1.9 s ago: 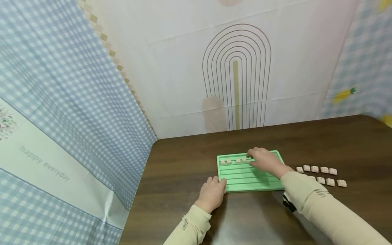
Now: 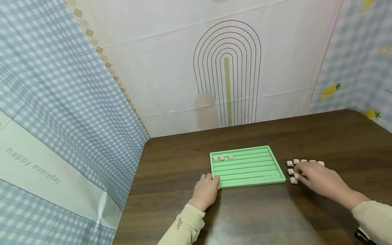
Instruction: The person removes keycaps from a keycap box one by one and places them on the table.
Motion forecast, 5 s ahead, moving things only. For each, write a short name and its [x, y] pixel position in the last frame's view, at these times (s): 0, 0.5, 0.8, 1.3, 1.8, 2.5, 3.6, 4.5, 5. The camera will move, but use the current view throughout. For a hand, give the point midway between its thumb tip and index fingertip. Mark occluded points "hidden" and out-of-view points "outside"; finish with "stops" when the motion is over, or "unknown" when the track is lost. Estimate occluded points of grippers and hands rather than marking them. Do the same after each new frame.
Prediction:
pale pink keycap: [296, 176] [302, 182] stops
pale pink keycap: [231, 157] [231, 157] [231, 157] [231, 157] [229, 159] [237, 152] [313, 184] stops
right hand: [297, 176] [302, 183] [295, 175] [241, 159] [230, 157] [237, 155] [310, 183] [242, 156] [222, 158]

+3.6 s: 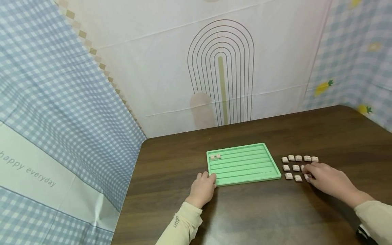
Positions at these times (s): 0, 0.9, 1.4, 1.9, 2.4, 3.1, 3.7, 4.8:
pale pink keycap: [218, 157] [218, 157] [219, 157] [218, 157] [242, 150] [317, 177] stops
right hand: [304, 176] [238, 153] [219, 156] [219, 156] [241, 153] [314, 177] [310, 171] [212, 158]

